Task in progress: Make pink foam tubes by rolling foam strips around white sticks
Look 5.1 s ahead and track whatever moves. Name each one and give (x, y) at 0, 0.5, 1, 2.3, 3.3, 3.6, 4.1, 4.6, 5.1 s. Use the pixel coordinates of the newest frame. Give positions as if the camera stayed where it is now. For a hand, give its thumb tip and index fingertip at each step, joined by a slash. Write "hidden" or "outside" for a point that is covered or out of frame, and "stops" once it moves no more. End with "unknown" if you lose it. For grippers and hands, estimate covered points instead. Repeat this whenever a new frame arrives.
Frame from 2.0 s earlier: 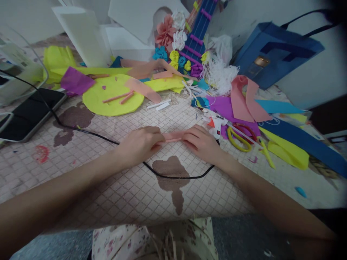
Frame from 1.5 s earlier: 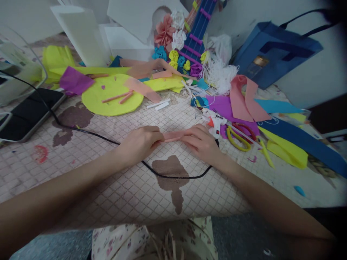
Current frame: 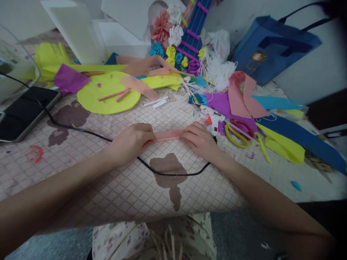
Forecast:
left hand: (155, 139)/(155, 144) (152, 138)/(153, 142) (152, 141)/(153, 144) (150, 139)/(151, 142) stops

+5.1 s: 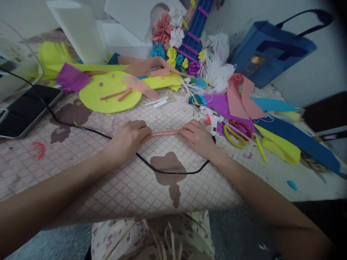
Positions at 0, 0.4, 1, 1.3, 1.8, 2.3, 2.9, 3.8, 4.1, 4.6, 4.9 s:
pink foam strip rolled around a white stick: (166, 134) (165, 133) (164, 132) (165, 134) (166, 134) (167, 125) stops
left hand: (151, 135)/(150, 138) (150, 134)/(150, 138) (151, 135)/(149, 135) (162, 137)/(161, 131) (160, 135)/(159, 137) (155, 131)/(154, 131) stops
right hand: (182, 133)/(178, 136) (180, 134)/(178, 129) (180, 132)/(183, 132) (177, 134)/(182, 134) (171, 137)/(172, 132) (181, 125)/(185, 122) (184, 123)/(184, 123) (183, 124)/(184, 121) (181, 124)/(183, 123) (184, 120)/(184, 121) (181, 123)/(183, 127)

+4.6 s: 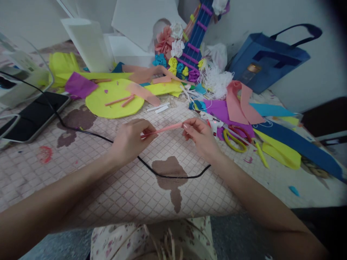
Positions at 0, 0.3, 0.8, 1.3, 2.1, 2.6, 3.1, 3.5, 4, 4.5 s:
pink foam strip rolled around a white stick: (166, 129) (167, 130) (167, 134) (164, 137) (160, 146) (160, 148) (161, 144) (165, 151) (167, 145) (166, 133)
left hand: (154, 134)/(154, 134) (155, 135)/(154, 135) (156, 136)/(156, 138) (163, 140)/(159, 141) (163, 149)/(163, 152) (161, 150)/(167, 153) (161, 148)/(164, 148) (165, 159)/(165, 152) (156, 146)/(157, 139) (164, 134)/(162, 134)
right hand: (185, 125)/(185, 126) (182, 128)/(184, 132) (180, 129)/(180, 131) (174, 138)/(166, 138) (178, 138)/(173, 138) (178, 139)/(175, 140) (190, 124)/(181, 127) (170, 152)/(172, 155) (177, 147)/(176, 149) (174, 141)/(172, 144)

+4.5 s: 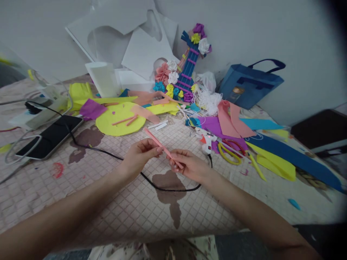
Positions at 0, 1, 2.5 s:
pink foam strip rolled around a white stick: (164, 149) (155, 151) (155, 155)
left hand: (163, 149)/(161, 149) (155, 145)/(154, 146) (157, 149)/(154, 149)
right hand: (171, 155)/(170, 158) (206, 145)/(213, 151) (209, 141)/(211, 150)

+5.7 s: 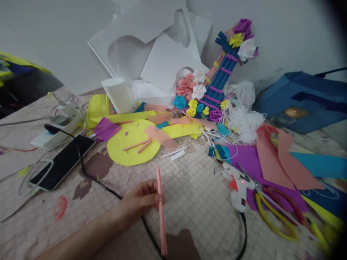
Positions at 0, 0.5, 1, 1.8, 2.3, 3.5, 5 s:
white hot glue gun: (237, 183) (237, 183) (237, 183) (247, 187) (219, 189) (210, 183) (194, 186)

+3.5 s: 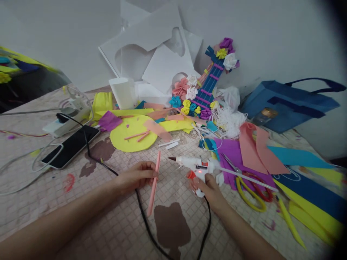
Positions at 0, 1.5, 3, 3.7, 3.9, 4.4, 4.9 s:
pink foam strip rolled around a white stick: (155, 182) (151, 183) (149, 183) (149, 182) (149, 181) stops
white hot glue gun: (197, 165) (184, 167) (182, 171) (183, 171) (182, 173) (181, 173) (178, 177)
right hand: (193, 178)/(192, 187) (180, 179)/(181, 183) (181, 183)/(181, 181) (181, 183)/(183, 184) (179, 185)/(182, 186) (178, 185)/(181, 185) (176, 188)/(179, 187)

